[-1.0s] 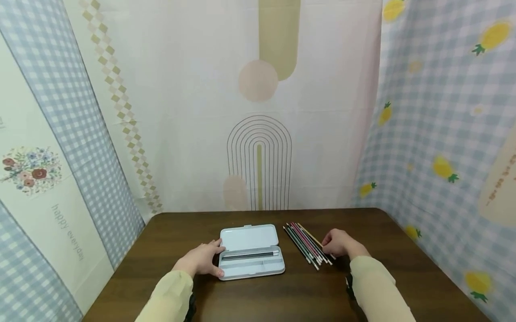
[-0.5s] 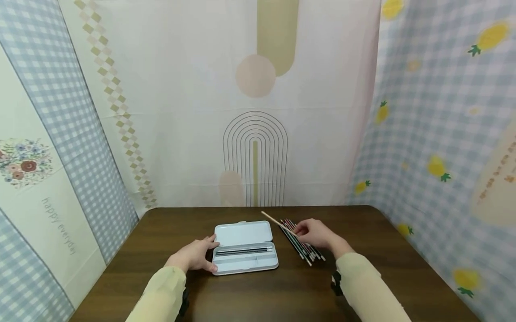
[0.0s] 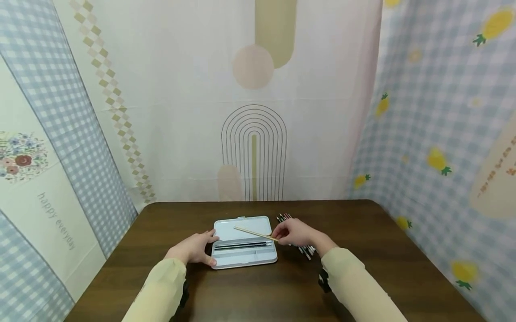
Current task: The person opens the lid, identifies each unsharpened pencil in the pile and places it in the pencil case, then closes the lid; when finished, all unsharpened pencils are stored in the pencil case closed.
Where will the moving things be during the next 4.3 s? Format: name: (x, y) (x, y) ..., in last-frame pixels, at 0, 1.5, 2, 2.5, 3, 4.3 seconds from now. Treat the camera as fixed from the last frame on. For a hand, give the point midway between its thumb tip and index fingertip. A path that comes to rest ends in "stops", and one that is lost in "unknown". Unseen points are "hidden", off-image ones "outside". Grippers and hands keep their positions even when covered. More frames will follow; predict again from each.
yellow pencil: (256, 234) (244, 240) (243, 244) (243, 245) (240, 249) (239, 250)
right hand: (279, 239) (268, 241) (265, 243) (263, 243) (260, 241) (292, 224)

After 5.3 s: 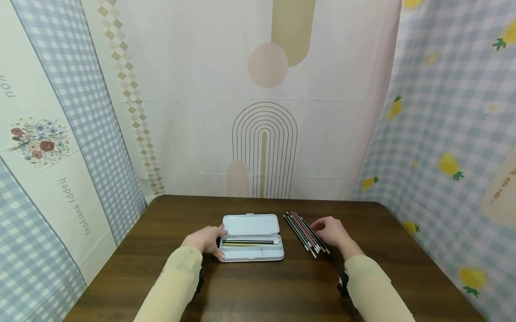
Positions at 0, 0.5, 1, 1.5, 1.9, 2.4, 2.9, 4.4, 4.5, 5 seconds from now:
blue-gray pencil: hidden hidden hidden hidden hidden (310, 233) (309, 231) (309, 232) (309, 230) (298, 225)

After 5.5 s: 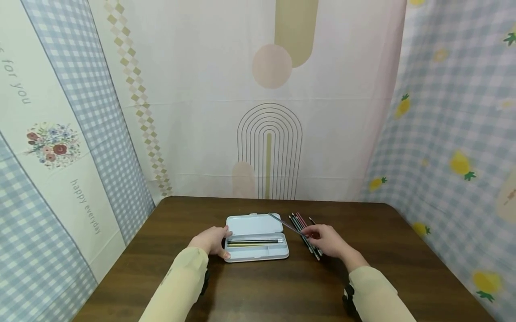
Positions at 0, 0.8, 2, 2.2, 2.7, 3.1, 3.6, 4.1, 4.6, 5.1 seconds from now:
blue-gray pencil: (290, 227) (273, 233) (256, 237) stops
right hand: (308, 237) (292, 241) (277, 239) (274, 240) (272, 242) (273, 242) (286, 235) (313, 231) (319, 237) (320, 239)

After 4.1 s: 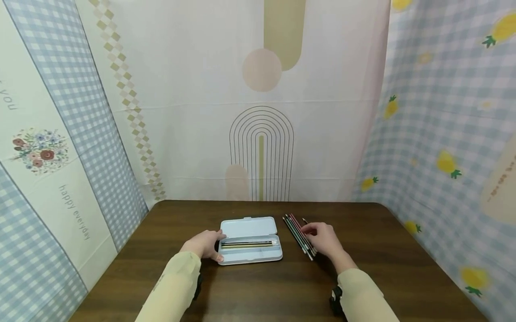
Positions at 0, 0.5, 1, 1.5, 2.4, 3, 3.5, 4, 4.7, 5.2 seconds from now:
right hand: (306, 233) (312, 239) stops

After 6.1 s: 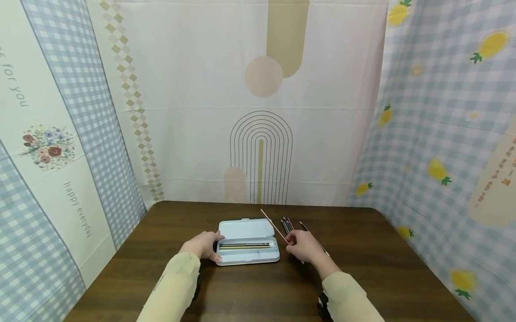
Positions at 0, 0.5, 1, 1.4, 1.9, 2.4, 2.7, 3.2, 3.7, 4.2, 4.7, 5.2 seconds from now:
red pencil: (276, 228) (260, 233) (251, 244) (251, 244) (247, 245) (245, 246) stops
right hand: (289, 244) (279, 241) (275, 242) (273, 242) (268, 242) (264, 244) (265, 243) (267, 243) (272, 243) (294, 236) (301, 243) (305, 246)

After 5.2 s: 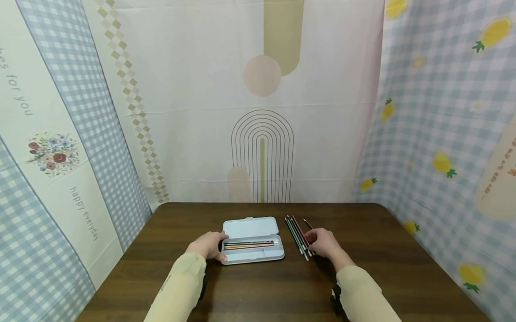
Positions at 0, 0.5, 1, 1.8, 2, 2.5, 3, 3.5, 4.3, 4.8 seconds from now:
pink pencil: (302, 234) (302, 235) (303, 234) (303, 232) (304, 228) (282, 229) (279, 233) (273, 236) (268, 240) (264, 239)
right hand: (309, 243) (309, 245) (310, 245) (312, 243) (311, 241) (299, 242) (296, 244) (292, 244) (288, 244) (284, 243)

